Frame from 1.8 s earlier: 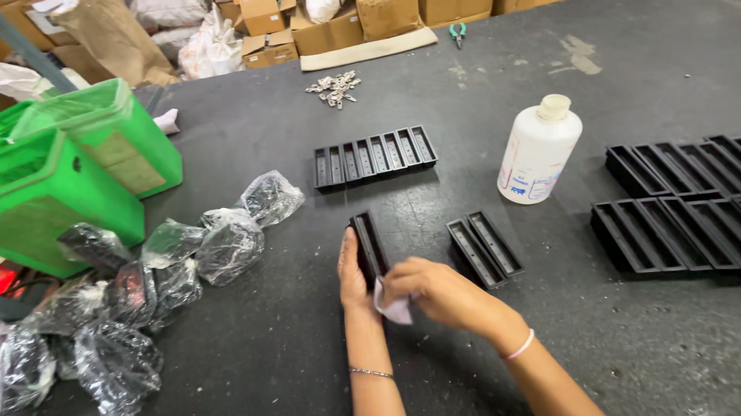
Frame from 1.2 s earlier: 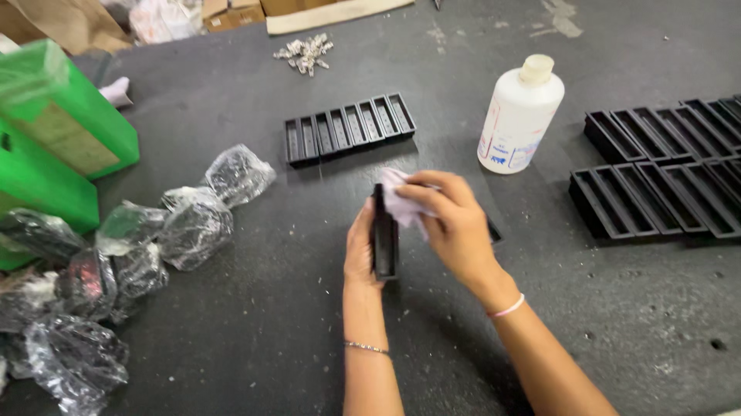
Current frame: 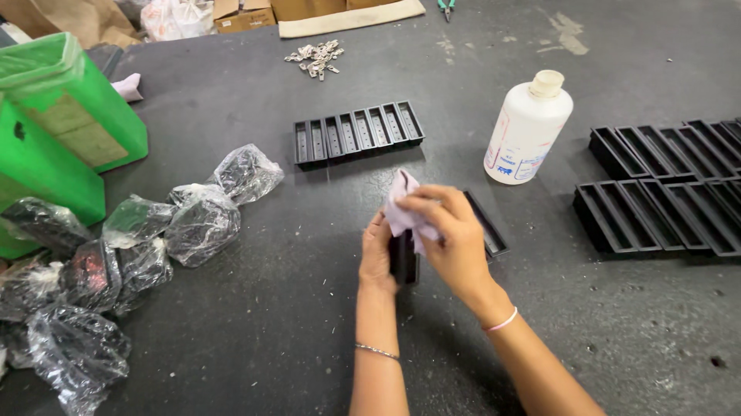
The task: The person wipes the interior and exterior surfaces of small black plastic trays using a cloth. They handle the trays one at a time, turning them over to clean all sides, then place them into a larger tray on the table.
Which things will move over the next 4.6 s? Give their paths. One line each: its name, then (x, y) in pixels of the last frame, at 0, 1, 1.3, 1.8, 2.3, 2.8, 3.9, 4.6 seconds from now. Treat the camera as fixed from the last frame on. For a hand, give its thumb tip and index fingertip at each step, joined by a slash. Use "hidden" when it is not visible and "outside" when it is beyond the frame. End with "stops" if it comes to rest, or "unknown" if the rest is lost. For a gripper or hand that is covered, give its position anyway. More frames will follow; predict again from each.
pale lilac cloth: (406, 211) (424, 264) (444, 217) (406, 221) (416, 264) (384, 278) (452, 207) (424, 201)
small black plastic tray: (404, 250) (365, 226) (374, 229) (390, 238) (365, 231) (364, 230) (374, 226) (414, 229)
left hand: (388, 216)/(399, 201) (339, 211)/(351, 199) (357, 202)/(380, 193) (376, 209)/(390, 186) (348, 207)/(362, 182) (348, 209)/(363, 184) (354, 207)/(373, 197) (392, 205)/(410, 195)
right hand: (422, 229)/(408, 199) (439, 261)/(409, 248) (444, 208)/(440, 184) (410, 231)/(404, 202) (433, 264)/(400, 243) (407, 281)/(368, 269) (457, 198)/(449, 176) (438, 213)/(427, 177)

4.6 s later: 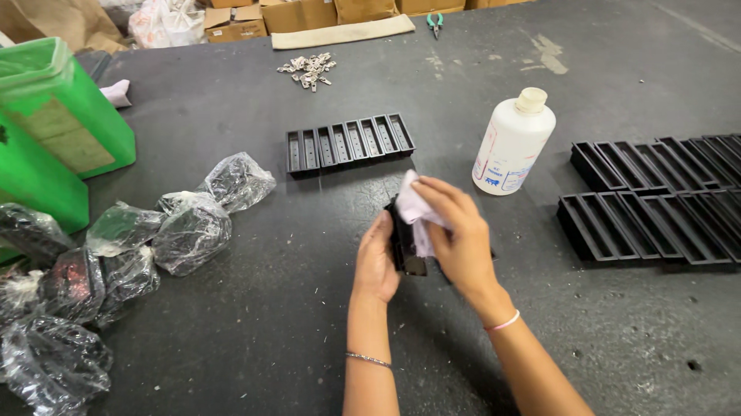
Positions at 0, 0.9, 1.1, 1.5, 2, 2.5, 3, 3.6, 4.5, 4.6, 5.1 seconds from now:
pale lilac cloth: (417, 210) (436, 240) (431, 232) (412, 287) (417, 226) (437, 225) (430, 217) (421, 230) (431, 219) (431, 215) (371, 297)
small black plastic tray: (405, 238) (373, 229) (378, 228) (362, 227) (389, 227) (361, 211) (363, 215) (341, 234) (350, 239) (363, 242) (359, 239)
left hand: (384, 214)/(401, 205) (342, 213)/(366, 200) (349, 213)/(371, 201) (330, 214)/(348, 198) (383, 223)/(383, 195) (371, 216)/(352, 186) (363, 216)/(353, 183) (309, 228)/(328, 206) (326, 218)/(343, 201) (340, 211)/(359, 207) (338, 213)/(351, 209)
right hand: (430, 222)/(419, 187) (454, 246)/(421, 223) (448, 235)/(419, 211) (435, 282)/(395, 278) (428, 224)/(415, 197) (442, 220)/(427, 196) (452, 226)/(422, 201) (439, 231)/(410, 202) (451, 223)/(424, 193) (447, 220)/(426, 189) (391, 289)/(359, 290)

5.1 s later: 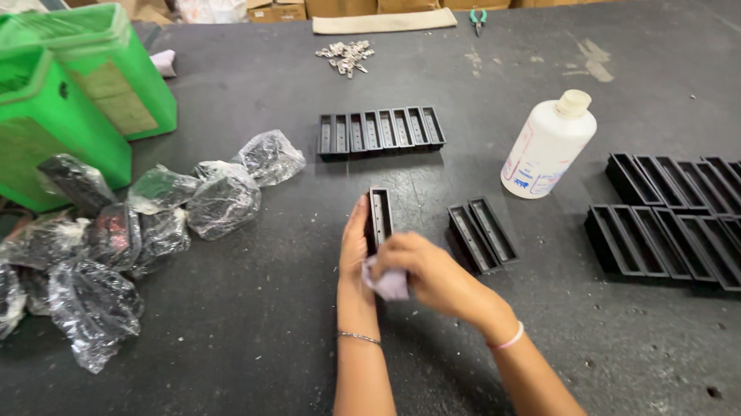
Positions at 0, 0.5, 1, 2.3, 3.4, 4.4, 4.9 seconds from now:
pale lilac cloth: (388, 281) (449, 211) (422, 303) (562, 214) (563, 216) (560, 217) (566, 215)
small black plastic tray: (380, 225) (404, 240) (368, 228) (365, 226) (366, 225) (432, 156) (464, 160)
left hand: (362, 198)/(375, 196) (395, 202)/(409, 198) (351, 204)/(369, 197) (356, 206)/(370, 197) (359, 204)/(372, 194) (435, 142)/(424, 130) (458, 184)/(460, 167)
right hand: (408, 276)/(377, 273) (467, 227)/(442, 195) (442, 300)/(404, 299) (574, 208)/(576, 192) stops

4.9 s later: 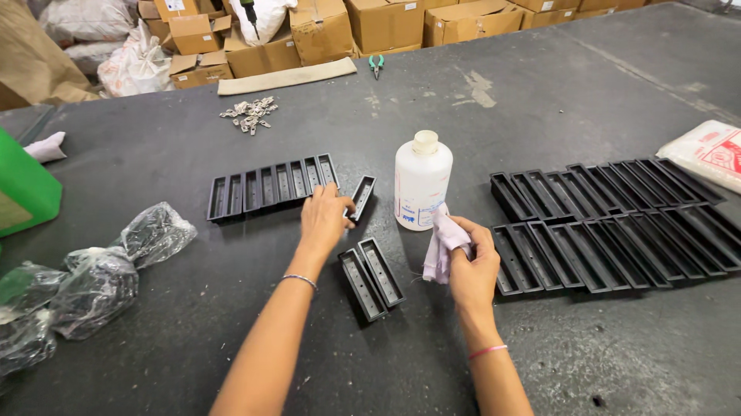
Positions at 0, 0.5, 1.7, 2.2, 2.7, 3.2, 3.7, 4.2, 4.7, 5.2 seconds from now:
pale lilac cloth: (445, 244) (441, 245) (444, 243) (379, 271) (253, 285) (261, 275) (259, 328) (264, 263) (301, 338) (248, 253)
small black plastic tray: (361, 200) (346, 167) (336, 167) stops
small black plastic tray: (361, 285) (361, 285) (297, 279) (269, 277) (272, 282) (282, 289) (270, 272) (286, 291) (262, 278) (280, 283)
left hand: (354, 226)/(352, 210) (362, 178)/(355, 171) (297, 278)/(297, 290) (268, 261)/(274, 232) (268, 261)/(275, 239) (278, 262)/(285, 242) (262, 253)/(276, 236) (278, 255)/(289, 240) (260, 255)/(277, 247) (264, 257)/(285, 238)
right hand: (451, 238)/(450, 221) (447, 238)/(446, 221) (452, 238)/(454, 219) (385, 262)/(381, 238) (286, 296)/(245, 276) (290, 282)/(254, 266) (292, 337)/(251, 324) (293, 271)/(257, 257) (314, 335)/(288, 310) (261, 260)/(243, 231)

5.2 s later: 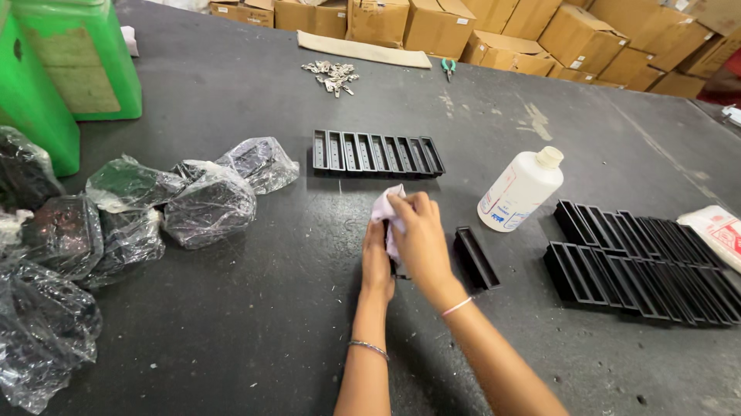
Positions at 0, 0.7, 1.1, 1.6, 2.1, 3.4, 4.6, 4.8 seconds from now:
pale lilac cloth: (389, 215) (424, 249) (395, 283) (454, 273) (395, 275) (400, 337) (422, 323) (443, 305)
left hand: (374, 221)/(386, 208) (368, 219)/(381, 200) (356, 214)/(371, 195) (374, 211)/(391, 220) (372, 218)/(377, 214) (371, 214)/(395, 198) (370, 217)/(378, 206) (364, 213)/(374, 200)
right hand: (397, 223)/(392, 194) (435, 254)/(427, 226) (416, 298)/(392, 272) (465, 281)/(450, 252) (415, 280)/(390, 261) (428, 342)/(397, 326) (444, 317)/(414, 312) (460, 308)/(431, 296)

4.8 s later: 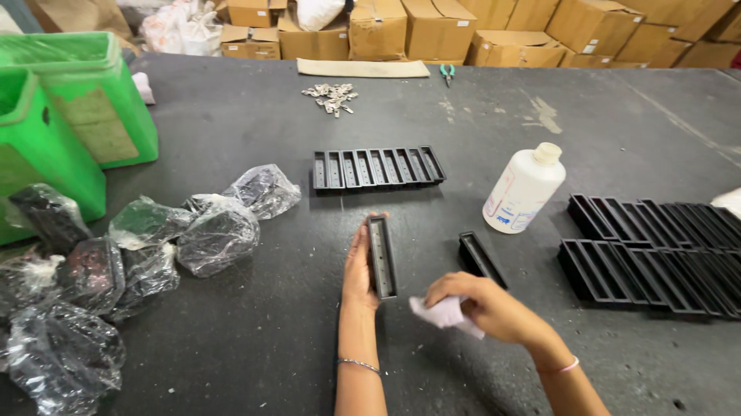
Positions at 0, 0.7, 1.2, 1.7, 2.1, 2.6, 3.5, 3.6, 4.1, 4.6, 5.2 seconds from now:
pale lilac cloth: (446, 314) (445, 289) (459, 279) (464, 278) (451, 281) (452, 281) (453, 273) (452, 273) (411, 293) (407, 293) (479, 271)
small black plastic tray: (381, 257) (382, 260) (409, 298) (408, 298) (411, 296) (411, 295) (383, 260) (381, 258) (368, 252) (365, 254) (366, 258)
left hand: (363, 228)/(373, 214) (365, 231)/(376, 220) (421, 264)/(438, 264) (423, 261)/(437, 259) (422, 259)/(437, 254) (421, 260)/(435, 252) (376, 236)/(391, 230) (367, 234)/(382, 229) (339, 238)/(356, 240) (336, 245)/(355, 241) (332, 239)/(359, 236)
right hand: (465, 317)/(432, 306) (452, 283)/(451, 242) (472, 264)/(477, 245) (495, 266)/(495, 241) (465, 267)/(450, 249) (446, 285)/(443, 252) (461, 280)/(451, 252) (462, 278)/(448, 252) (416, 304)/(413, 280) (418, 308)/(407, 286) (482, 266)/(485, 248)

